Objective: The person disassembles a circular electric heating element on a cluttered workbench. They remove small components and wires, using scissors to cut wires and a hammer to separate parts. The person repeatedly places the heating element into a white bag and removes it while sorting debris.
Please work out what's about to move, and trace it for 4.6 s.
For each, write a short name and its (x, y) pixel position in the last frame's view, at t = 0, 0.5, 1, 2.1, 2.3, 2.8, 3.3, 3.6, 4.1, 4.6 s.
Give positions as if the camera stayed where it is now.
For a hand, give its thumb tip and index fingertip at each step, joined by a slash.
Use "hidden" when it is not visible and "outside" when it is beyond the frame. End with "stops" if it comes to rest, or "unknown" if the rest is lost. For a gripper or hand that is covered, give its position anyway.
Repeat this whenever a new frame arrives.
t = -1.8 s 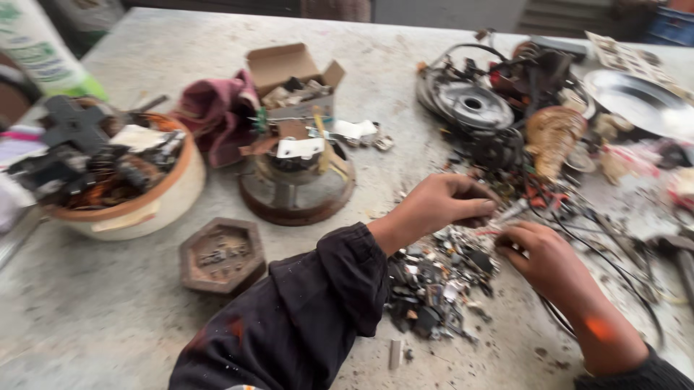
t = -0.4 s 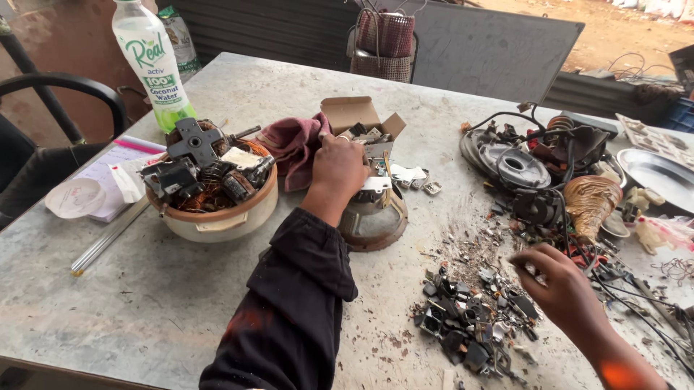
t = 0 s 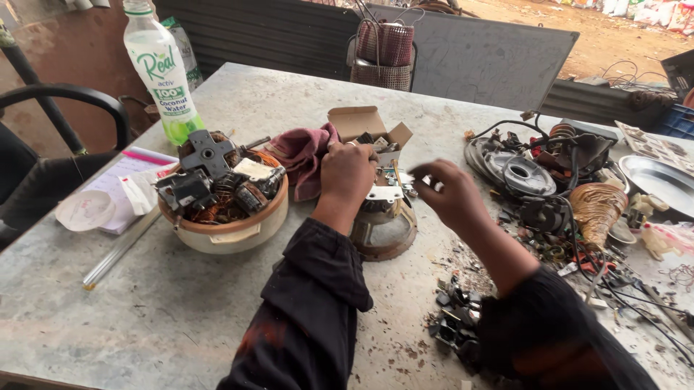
handful of dark plastic scraps: (459, 323) (459, 323) (503, 335) (513, 315) (572, 330) outside hidden hidden hidden hidden
small heap of fine mixed debris: hidden hidden hidden hidden hidden (514, 339) (514, 339) (514, 339) (513, 348) (497, 301)
left hand: (378, 159)/(375, 156) (403, 147)/(397, 144) (494, 343)/(472, 272) (476, 250)/(494, 261) (527, 254)/(542, 264) outside outside outside/(543, 355) (478, 364)/(471, 302) (499, 280)/(484, 254)
right hand: (413, 186)/(411, 177) (505, 240)/(493, 227) outside/(550, 337) (537, 277)/(517, 266) (588, 291)/(564, 268) outside outside outside outside/(508, 353) (489, 306)/(510, 274)

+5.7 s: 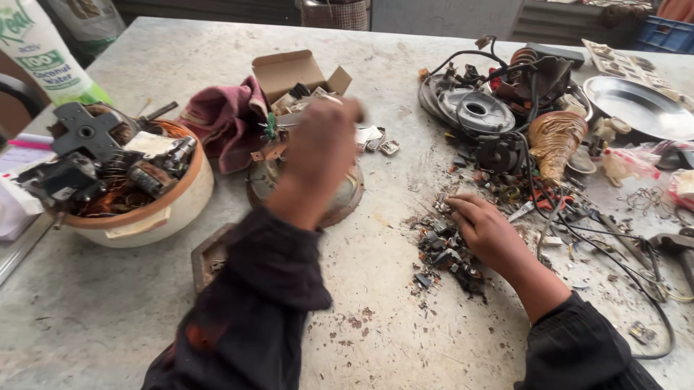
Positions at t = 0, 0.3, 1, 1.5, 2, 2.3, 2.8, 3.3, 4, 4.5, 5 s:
small heap of fine mixed debris: (447, 249) (447, 249) (447, 249) (447, 249) (447, 249) (419, 279) (434, 275) stops
left hand: (345, 126)/(356, 120) (369, 127)/(368, 115) (442, 212)/(448, 202) (441, 192)/(438, 188) (297, 119)/(291, 113) (386, 159)/(381, 147) (436, 277)/(437, 264) (428, 243)/(426, 238) (304, 127)/(299, 118) (314, 136)/(301, 128) (306, 138)/(303, 131)
right hand: (453, 216)/(448, 199) (438, 227)/(429, 211) (479, 206)/(476, 197) (450, 217)/(450, 204) (464, 264)/(455, 258) (421, 304)/(415, 294) (461, 264)/(451, 256) (456, 256)/(447, 239) (441, 258)/(433, 238) stops

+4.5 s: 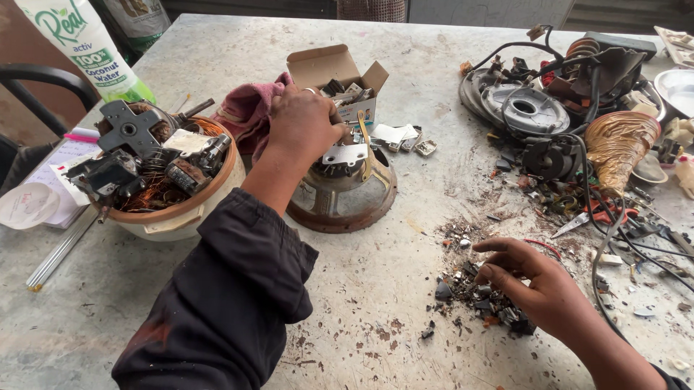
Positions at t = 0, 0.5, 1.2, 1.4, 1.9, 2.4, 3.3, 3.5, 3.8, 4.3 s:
round metal speaker frame with magnet: (342, 186) (342, 186) (342, 186) (342, 186) (342, 186) (342, 186) (343, 189) (337, 185) (330, 184) (374, 188)
small green knob component: hidden hidden hidden hidden (325, 139) (332, 163) (339, 157) (348, 152) (336, 166) (370, 243)
small white metal plate: (346, 155) (346, 155) (346, 155) (346, 155) (346, 155) (346, 155) (364, 149) (376, 155) (368, 173) hidden
left hand: (348, 135)/(335, 126) (340, 137)/(337, 130) (335, 147)/(309, 109) (326, 147)/(320, 123) (317, 129)/(308, 119) (283, 159)/(283, 152) (301, 154)/(290, 188) (298, 132)/(315, 152) (270, 120)/(290, 128) (355, 133)/(350, 146)
right hand: (484, 268)/(477, 248) (482, 268)/(477, 248) (490, 257)/(485, 241) (487, 244)/(477, 231) (376, 143)/(382, 133) (399, 199)/(394, 185) (373, 226)/(372, 218) (361, 228)/(357, 218) (377, 277)/(365, 220) (458, 266)/(455, 234)

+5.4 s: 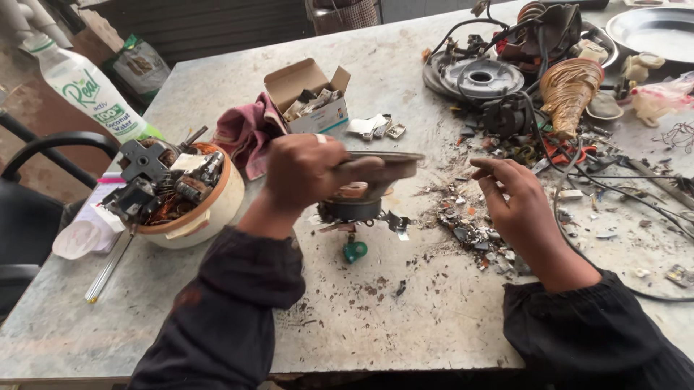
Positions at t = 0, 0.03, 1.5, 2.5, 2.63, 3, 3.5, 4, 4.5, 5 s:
round metal speaker frame with magnet: (358, 184) (354, 181) (369, 233) outside outside outside outside outside outside outside
left hand: (374, 166)/(330, 175) (370, 163)/(327, 174) (376, 314)/(344, 265) outside outside outside outside outside outside outside
right hand: (481, 180)/(473, 161) (482, 179)/(474, 161) (456, 200)/(448, 186) outside outside outside outside outside outside outside

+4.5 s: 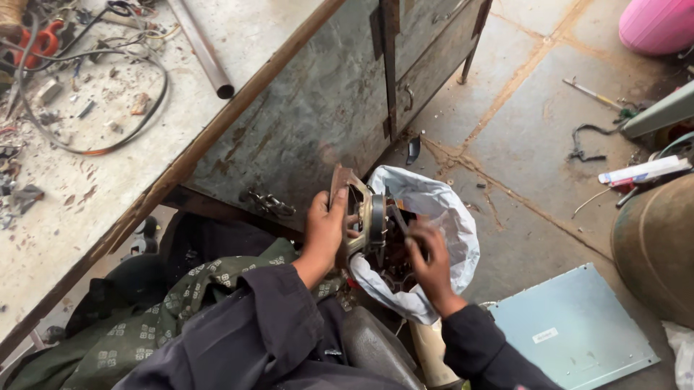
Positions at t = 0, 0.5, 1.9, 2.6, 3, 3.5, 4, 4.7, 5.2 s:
round metal speaker frame with magnet: (359, 217) (380, 229) (355, 218) (378, 219) (362, 212) (373, 213) (382, 205) (370, 212) (364, 215)
left hand: (344, 186)/(349, 196) (363, 205)/(368, 216) (352, 200)/(351, 208) (364, 198)/(364, 213) (351, 194)/(351, 211) (363, 201)/(364, 215) (377, 206)/(373, 219) (364, 205)/(360, 224) (360, 205)/(357, 223)
right hand: (407, 238)/(409, 228) (413, 205)/(390, 201) (373, 247)/(376, 246) (379, 243)/(381, 207) (402, 231)/(404, 227) (395, 215)/(381, 213) (404, 234)/(395, 235) (403, 235)/(409, 229) (378, 246)/(386, 244)

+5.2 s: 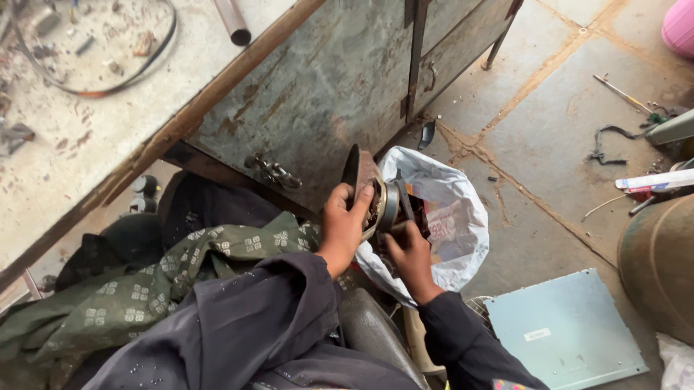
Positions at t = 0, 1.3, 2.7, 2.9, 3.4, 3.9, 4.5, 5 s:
round metal speaker frame with magnet: (372, 197) (372, 201) (77, 206) outside outside outside (38, 118) (2, 97)
left hand: (369, 186)/(363, 204) (365, 193)/(361, 207) outside outside outside outside outside outside
right hand: (382, 230)/(390, 229) (392, 221)/(392, 207) (213, 144)/(173, 100) (178, 157)/(136, 132) (17, 162)/outside (125, 163)/(83, 149) (127, 163)/(89, 153) (81, 48)/outside

